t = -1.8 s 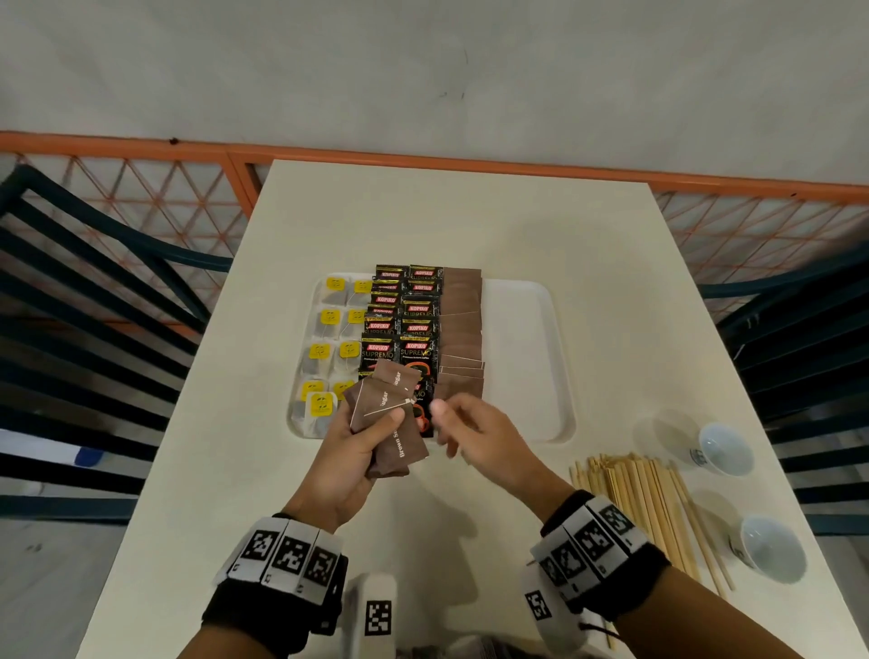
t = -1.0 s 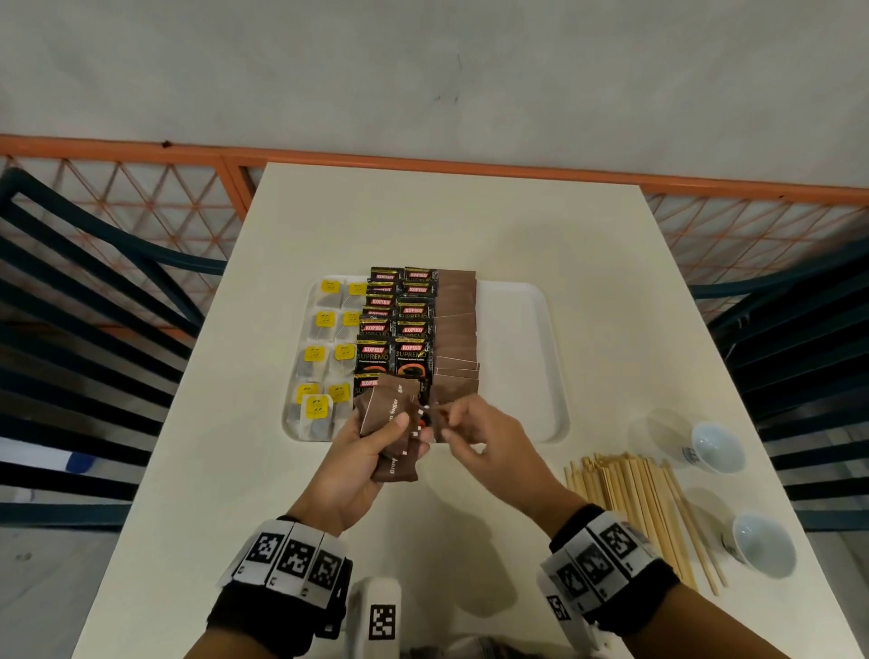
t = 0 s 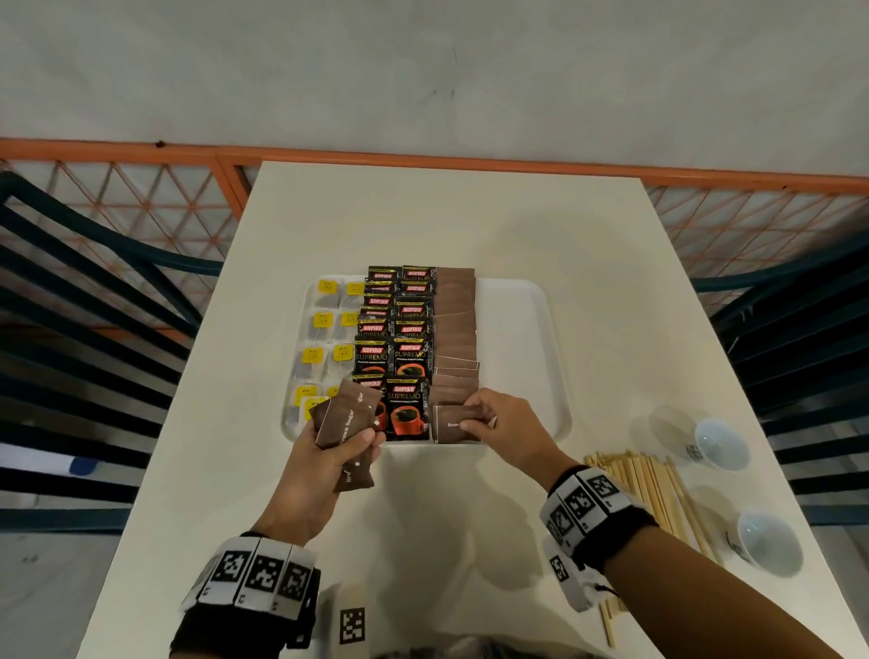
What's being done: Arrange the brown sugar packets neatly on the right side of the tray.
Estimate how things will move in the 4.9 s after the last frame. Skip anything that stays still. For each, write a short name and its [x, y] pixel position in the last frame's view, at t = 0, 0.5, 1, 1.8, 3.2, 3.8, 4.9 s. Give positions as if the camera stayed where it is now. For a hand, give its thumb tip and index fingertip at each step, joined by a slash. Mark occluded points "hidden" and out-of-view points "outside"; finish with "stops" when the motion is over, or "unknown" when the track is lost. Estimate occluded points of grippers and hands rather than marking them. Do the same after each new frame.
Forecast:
stack of brown sugar packets: [348, 428] [353, 429] [368, 427] [383, 412] [382, 394] [358, 400] [379, 396]
left hand: [372, 433]/[367, 408] [378, 434]/[372, 409] [378, 419]/[395, 403] [404, 413]/[398, 386] [386, 382]/[390, 366] [362, 388]/[366, 370] [384, 372]/[395, 360]
right hand: [463, 419]/[465, 405] [454, 429]/[453, 422] [451, 408]/[462, 393] [460, 392]/[459, 394] [445, 378]/[438, 374] [478, 356]/[478, 356] [465, 328]/[469, 327]

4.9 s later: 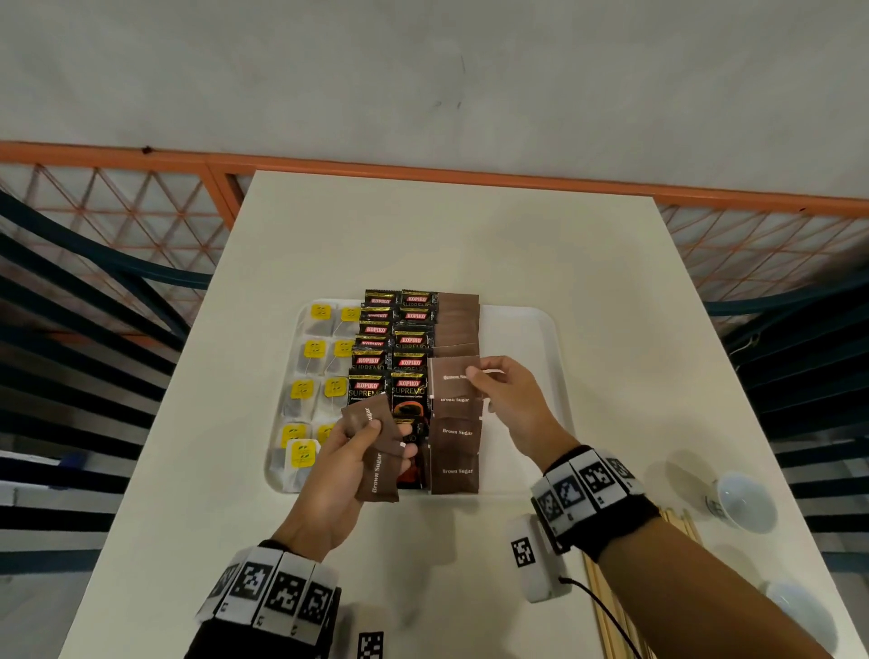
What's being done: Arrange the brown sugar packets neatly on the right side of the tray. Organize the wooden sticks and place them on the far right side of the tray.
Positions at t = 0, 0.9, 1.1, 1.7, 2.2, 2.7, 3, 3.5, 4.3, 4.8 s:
stack of brown sugar packets: [373, 443] [395, 441] [394, 449] [364, 433] [385, 421] [439, 349] [458, 350] [450, 341] stops
bundle of wooden sticks: [673, 535] [673, 535] [673, 535] [673, 535] [673, 535] [673, 535] [673, 535] [673, 535] [616, 543] [597, 531]
left hand: [379, 419]/[392, 404] [393, 411]/[410, 394] [395, 405]/[410, 390] [368, 436]/[371, 399] [380, 406]/[379, 384] [363, 405]/[371, 395] [284, 480]/[295, 468] [229, 556]/[247, 542] [596, 601]/[592, 573] [647, 575]/[615, 550]
right hand: [468, 366]/[473, 365] [416, 389]/[413, 388] [426, 384]/[428, 381] [463, 349]/[476, 346] [436, 346]/[435, 353] [445, 353]/[447, 332] [466, 319]/[467, 313] [489, 330]/[489, 323] [625, 596]/[696, 569] [616, 595]/[673, 547]

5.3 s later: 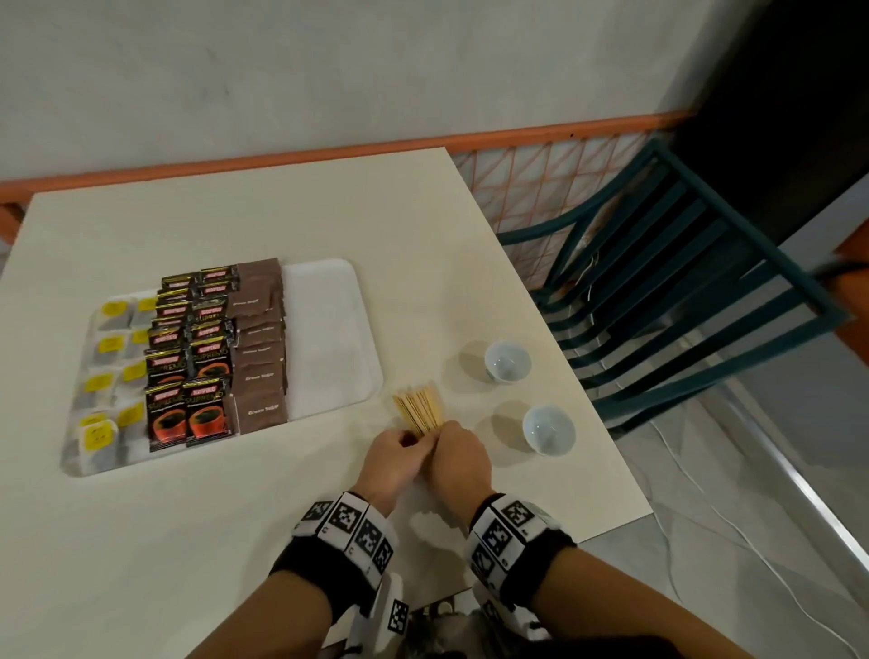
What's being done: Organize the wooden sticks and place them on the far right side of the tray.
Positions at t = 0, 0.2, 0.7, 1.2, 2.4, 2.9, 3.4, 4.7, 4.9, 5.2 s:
bundle of wooden sticks: [424, 419] [422, 416] [422, 411] [467, 415] [354, 416] [305, 412] [298, 394] [186, 388] [229, 355] [304, 315]
left hand: [437, 422]/[441, 441] [439, 422]/[440, 435] [437, 422]/[436, 423] [403, 449]/[410, 434] [330, 414]/[339, 412] [311, 386]/[314, 352] [278, 381]/[262, 344] [215, 344]/[201, 342] [233, 345]/[214, 334] [149, 415]/[155, 403]
right hand: [430, 435]/[439, 437] [430, 438]/[434, 439] [423, 434]/[433, 429] [445, 425]/[457, 426] [333, 436]/[331, 420] [302, 418]/[296, 423] [284, 425]/[279, 405] [196, 460]/[204, 438] [237, 415]/[236, 406] [303, 353]/[317, 353]

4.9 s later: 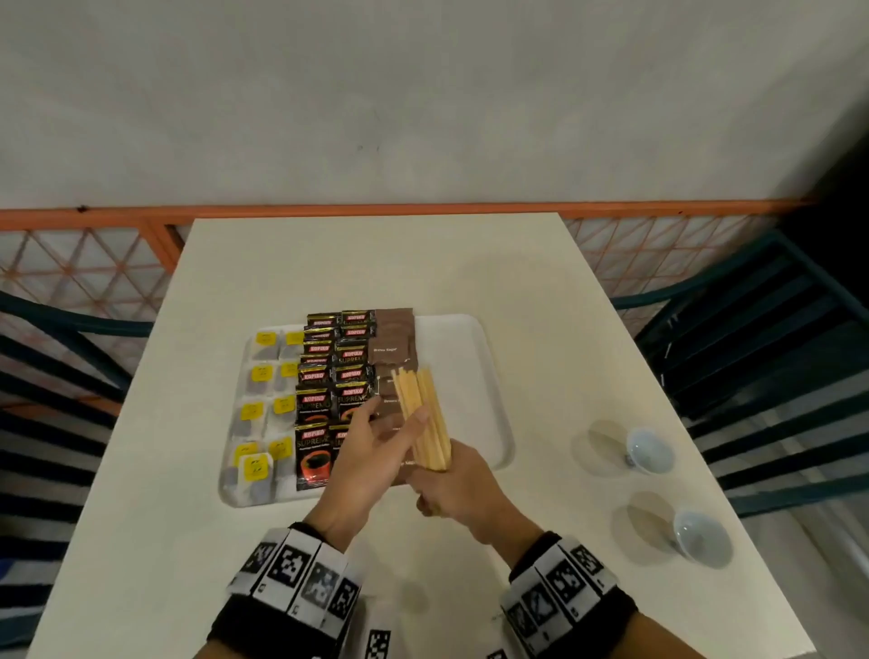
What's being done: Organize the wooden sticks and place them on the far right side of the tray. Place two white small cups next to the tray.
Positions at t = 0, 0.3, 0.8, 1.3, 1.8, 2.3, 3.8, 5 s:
bundle of wooden sticks: [424, 420] [456, 375] stops
white tray: [369, 402] [369, 402] [369, 402] [369, 402] [365, 405] [356, 377] [336, 323] [336, 323]
small white cup: [649, 451] [649, 451] [649, 451] [649, 451] [649, 451] [649, 451] [649, 451] [542, 376]
small white cup: [701, 538] [701, 538] [701, 538] [701, 538] [701, 538] [701, 538] [701, 538] [641, 375]
left hand: [421, 407]/[395, 391] [319, 458]/[327, 448] [228, 515]/[240, 501] [324, 511]/[337, 503] [258, 519]/[202, 495] [247, 476]/[232, 458] [374, 415]/[373, 392] [564, 391]/[545, 347]
right hand: [407, 474]/[409, 466] [443, 410]/[453, 411] [437, 404]/[485, 387] [510, 466]/[508, 458] [495, 482]/[509, 445] [481, 426]/[482, 407] [508, 424]/[502, 410] [630, 398]/[638, 353]

